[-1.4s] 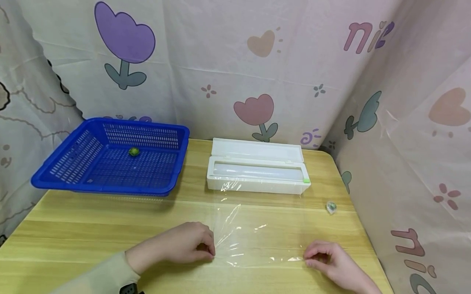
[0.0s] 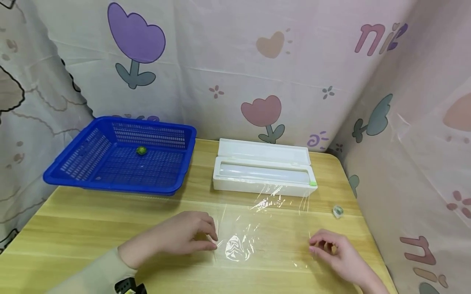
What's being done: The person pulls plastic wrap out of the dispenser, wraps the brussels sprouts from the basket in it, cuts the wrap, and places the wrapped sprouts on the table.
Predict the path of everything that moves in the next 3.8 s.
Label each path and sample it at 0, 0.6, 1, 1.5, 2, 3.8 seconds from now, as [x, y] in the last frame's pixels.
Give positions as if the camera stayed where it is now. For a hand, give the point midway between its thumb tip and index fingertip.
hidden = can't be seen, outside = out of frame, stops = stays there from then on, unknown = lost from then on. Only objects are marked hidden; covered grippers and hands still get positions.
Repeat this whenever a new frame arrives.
left hand: [211, 248] [208, 226] [189, 195] [141, 141] [133, 147] [130, 138]
right hand: [306, 252] [298, 237] [303, 258] [306, 265] stops

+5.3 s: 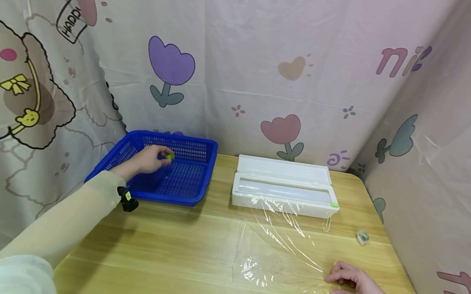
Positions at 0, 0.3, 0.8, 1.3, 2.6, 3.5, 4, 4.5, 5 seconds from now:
green brussels sprout: [170, 158] [170, 154] [176, 152] [191, 158] [272, 241] [286, 269] stops
left hand: [165, 158] [165, 155] [170, 152] [185, 160] [270, 244] [285, 275] [283, 274] [268, 268] [238, 278]

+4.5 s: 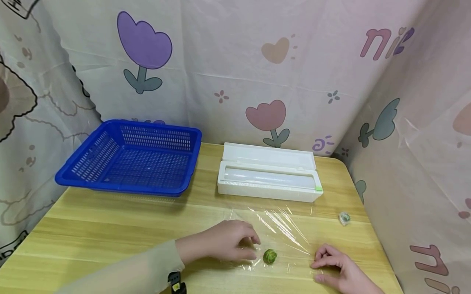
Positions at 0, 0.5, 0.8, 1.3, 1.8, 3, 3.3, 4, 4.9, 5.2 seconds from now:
green brussels sprout: [269, 256] [269, 256] [269, 256] [265, 246] [265, 245] [263, 241] stops
clear plastic wrap sheet: [269, 233] [270, 233] [269, 231] [269, 225] [269, 224] [267, 219] stops
left hand: [253, 256] [224, 267] [221, 265] [221, 256] [220, 246] [218, 238] [219, 237] [241, 236] [260, 245] [259, 242]
right hand: [311, 277] [312, 277] [313, 275] [312, 262] [309, 251] [308, 243] [310, 240] [292, 241] [262, 246] [261, 244]

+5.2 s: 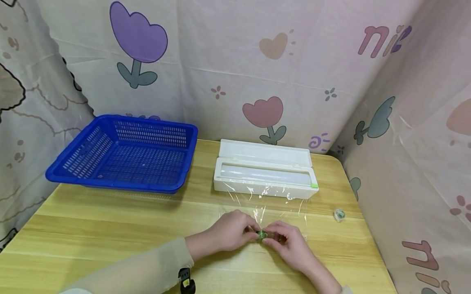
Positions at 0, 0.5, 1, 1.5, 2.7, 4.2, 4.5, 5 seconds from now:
green brussels sprout: [262, 236] [261, 230] [262, 226] [260, 223] [260, 214] [261, 208] stops
clear plastic wrap sheet: [263, 213] [263, 211] [263, 207] [263, 205] [264, 203] [264, 202] [265, 202] [272, 209]
left hand: [256, 239] [258, 235] [257, 230] [257, 228] [257, 217] [256, 211] [257, 211] [260, 208]
right hand: [257, 241] [258, 234] [257, 232] [257, 227] [256, 217] [257, 211] [257, 211] [277, 203]

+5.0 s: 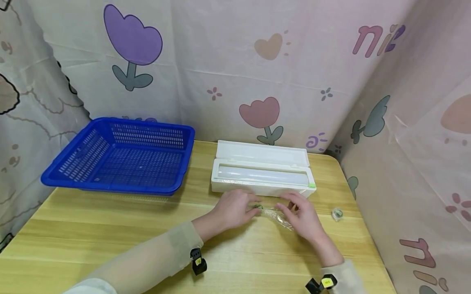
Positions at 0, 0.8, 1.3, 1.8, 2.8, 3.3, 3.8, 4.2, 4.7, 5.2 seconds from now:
clear plastic wrap sheet: [269, 209] [271, 211] [272, 211] [272, 211] [278, 217] stops
left hand: [258, 208] [256, 207] [255, 208] [255, 208] [284, 194] [302, 187] [311, 196] stops
right hand: [274, 203] [307, 184] stops

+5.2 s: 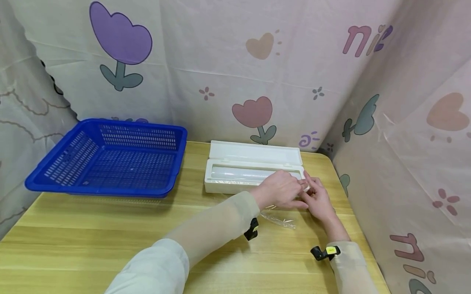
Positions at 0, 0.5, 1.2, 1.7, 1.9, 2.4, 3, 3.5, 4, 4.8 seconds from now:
green slide cutter tab: [304, 184] [304, 184] [304, 184] [302, 184] [297, 183] [287, 184] [272, 183] [261, 182] [248, 181] [232, 180]
left hand: [305, 197] [302, 199] [306, 198] [300, 198] [296, 198] [287, 197] [271, 196] [259, 196] [246, 195] [229, 197]

